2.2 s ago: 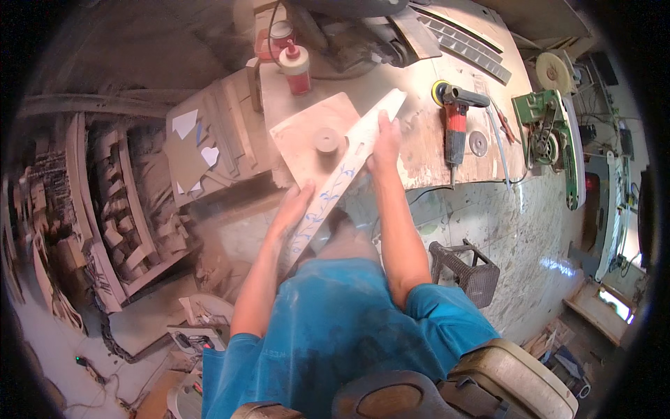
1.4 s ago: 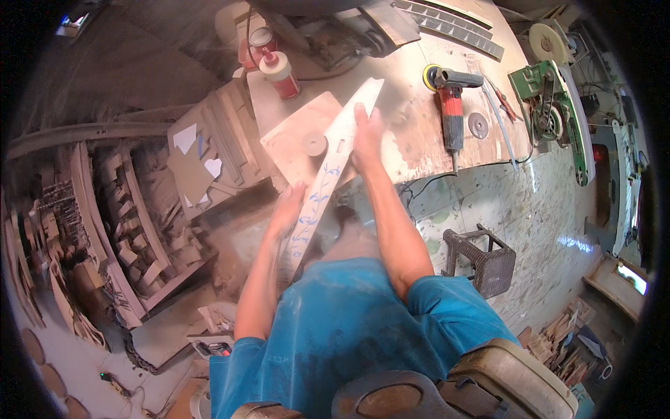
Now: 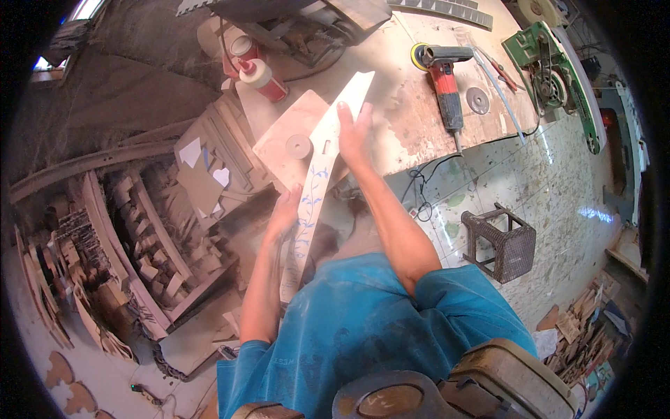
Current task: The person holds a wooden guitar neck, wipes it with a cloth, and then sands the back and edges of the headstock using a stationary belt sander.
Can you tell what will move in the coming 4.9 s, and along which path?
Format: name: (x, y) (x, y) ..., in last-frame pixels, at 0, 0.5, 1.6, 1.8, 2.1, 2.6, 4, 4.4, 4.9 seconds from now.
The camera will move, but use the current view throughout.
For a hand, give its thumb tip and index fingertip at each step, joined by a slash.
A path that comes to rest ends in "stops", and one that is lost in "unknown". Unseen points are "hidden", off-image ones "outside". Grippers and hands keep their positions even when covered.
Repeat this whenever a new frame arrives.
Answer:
left hand: (295, 183)/(309, 195) (296, 183)/(309, 193) (298, 185)/(312, 194) (298, 185)/(311, 194) (301, 183)/(314, 193) (303, 182)/(315, 191) (307, 185)/(318, 197) (315, 194)/(319, 195) (315, 198)/(319, 200)
right hand: (342, 104)/(351, 107) (340, 103)/(349, 107) (339, 99)/(351, 104) (338, 100)/(350, 106) (343, 100)/(348, 105) (350, 90)/(344, 94) (341, 92)/(341, 101) (340, 97)/(342, 103) (337, 99)/(344, 105)

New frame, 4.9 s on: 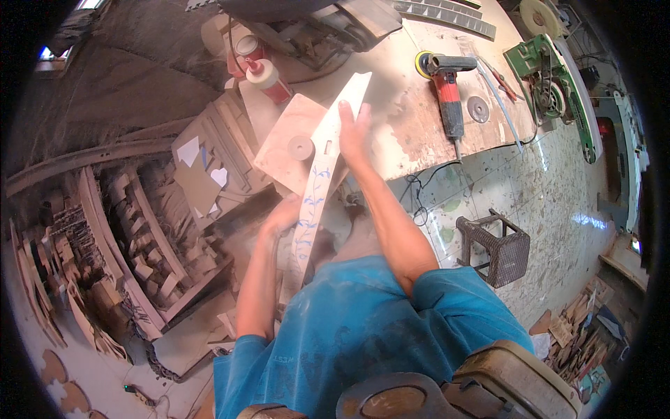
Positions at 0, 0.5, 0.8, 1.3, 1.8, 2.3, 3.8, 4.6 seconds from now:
wooden guitar neck with blue markings: (319, 182) (319, 183) (331, 180) (348, 179) (329, 181) (319, 180) stops
left hand: (317, 201)/(320, 203) (316, 200)/(321, 198) (310, 191)/(326, 201) (329, 222)/(316, 223) (306, 204)/(318, 213) (310, 190)/(320, 195) (314, 193)/(319, 189) (310, 194)/(318, 196)
right hand: (344, 103)/(349, 109) (344, 105)/(351, 111) (366, 101)/(371, 108) (393, 98)/(375, 94) (351, 86)/(349, 87) (335, 88)/(338, 91) (334, 101)/(348, 102) (334, 103)/(349, 106)

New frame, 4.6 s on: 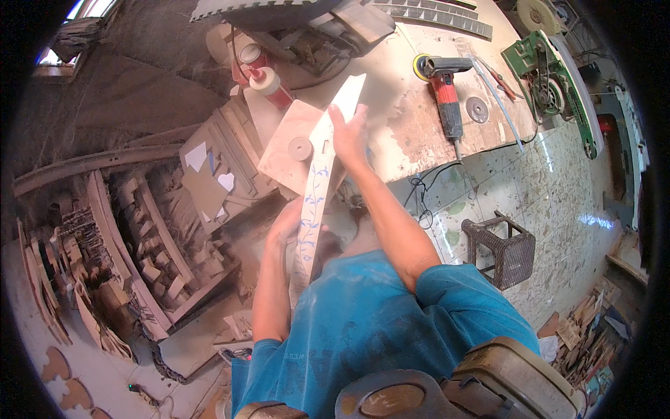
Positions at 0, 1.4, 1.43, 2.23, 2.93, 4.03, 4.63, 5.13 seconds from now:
wooden guitar neck with blue markings: (318, 182) (320, 180) (320, 180) (321, 183) (317, 182) (353, 190) (354, 187) (357, 183)
left hand: (313, 196)/(321, 198) (312, 192)/(318, 201) (311, 192)/(318, 201) (313, 194)/(318, 198) (312, 195)/(320, 200) (351, 231)/(341, 231) (352, 228)/(325, 222) (349, 229)/(327, 205)
right hand: (333, 107)/(348, 110) (329, 94)/(332, 101) (329, 95)/(332, 101) (332, 108)/(345, 109) (329, 104)/(343, 105) (380, 102)/(358, 113) (406, 100)/(368, 98) (423, 125)/(385, 110)

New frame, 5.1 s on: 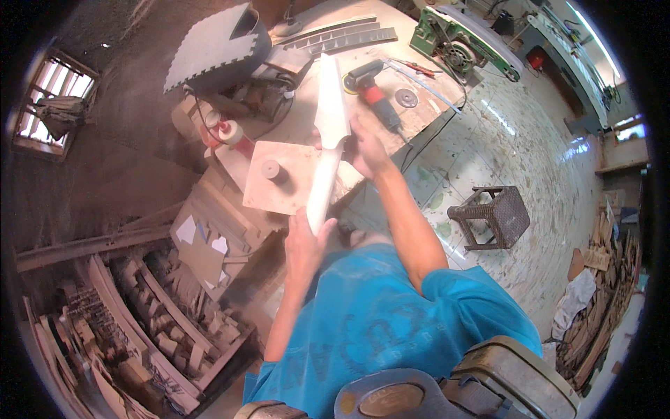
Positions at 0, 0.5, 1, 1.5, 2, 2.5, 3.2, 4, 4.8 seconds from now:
wooden guitar neck with blue markings: (323, 180) (307, 189) (284, 189) (267, 189) (262, 191) (259, 193) (265, 192) (279, 188) (285, 212)
left hand: (332, 222)/(308, 210) (285, 218)/(315, 218) (254, 222)/(299, 220) (247, 221)/(295, 216) (244, 225)/(290, 214) (243, 222)/(289, 209) (251, 223)/(295, 209) (259, 208)/(287, 208) (267, 222)/(277, 238)
right hand: (354, 114)/(324, 118) (343, 137)/(337, 119) (325, 157)/(323, 125) (281, 177)/(275, 128) (270, 179)/(262, 136) (260, 182)/(254, 138) (264, 189)/(263, 144) (310, 133)/(309, 108) (349, 143)/(347, 140)

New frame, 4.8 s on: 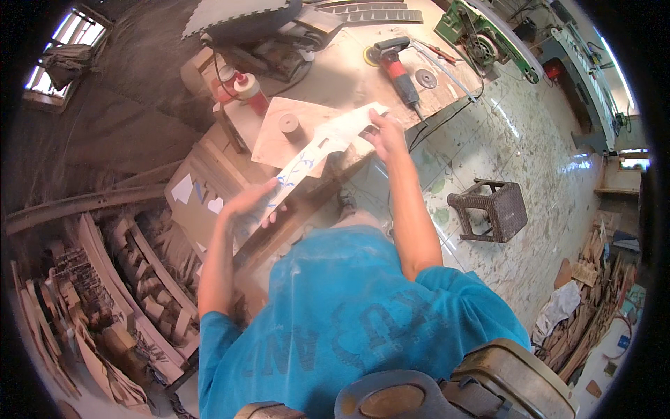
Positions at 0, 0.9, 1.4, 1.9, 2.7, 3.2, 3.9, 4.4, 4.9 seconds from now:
wooden guitar neck with blue markings: (296, 171) (311, 167) stops
left hand: (276, 179)/(284, 198) (297, 177)/(311, 200) (289, 175)/(312, 188) (295, 169)/(309, 173) (298, 170)/(312, 172) (298, 169)/(311, 172) (295, 171)/(313, 176) (296, 171)/(314, 178) (302, 176)/(312, 181)
right hand: (371, 109)/(368, 107) (337, 80)/(335, 85) (323, 75)/(325, 81) (321, 74)/(326, 79) (323, 74)/(327, 79) (321, 71)/(326, 76) (318, 67)/(322, 73) (315, 73)/(319, 79) (314, 73)/(314, 79)

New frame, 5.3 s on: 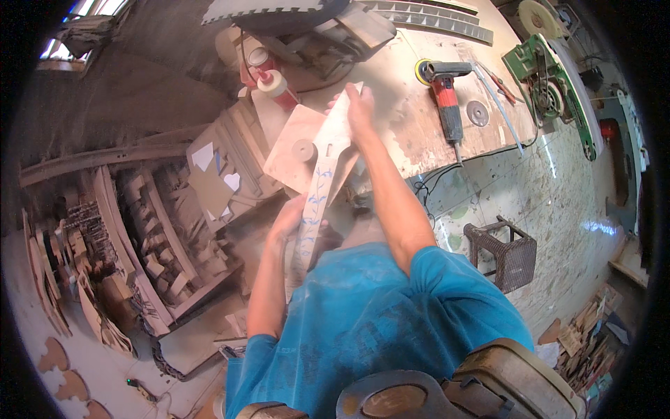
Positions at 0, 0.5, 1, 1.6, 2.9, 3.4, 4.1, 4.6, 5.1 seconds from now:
wooden guitar neck with blue markings: (320, 185) (319, 186) (317, 186) (316, 184) (399, 205) (375, 228) (325, 194) (319, 185) (316, 183)
left hand: (311, 194)/(322, 198) (313, 195)/(321, 202) (313, 195)/(320, 200) (306, 192)/(320, 197) (377, 241)/(370, 212) (347, 250)/(345, 251) (296, 208)/(313, 221) (296, 196)/(314, 201) (296, 199)/(312, 202)
right hand: (348, 83)/(349, 89) (347, 83)/(350, 88) (349, 86)/(353, 90) (350, 82)/(355, 87) (467, 181)/(447, 167) (447, 202)/(432, 187) (373, 108)/(383, 109) (357, 99)/(385, 105) (351, 101)/(381, 108)

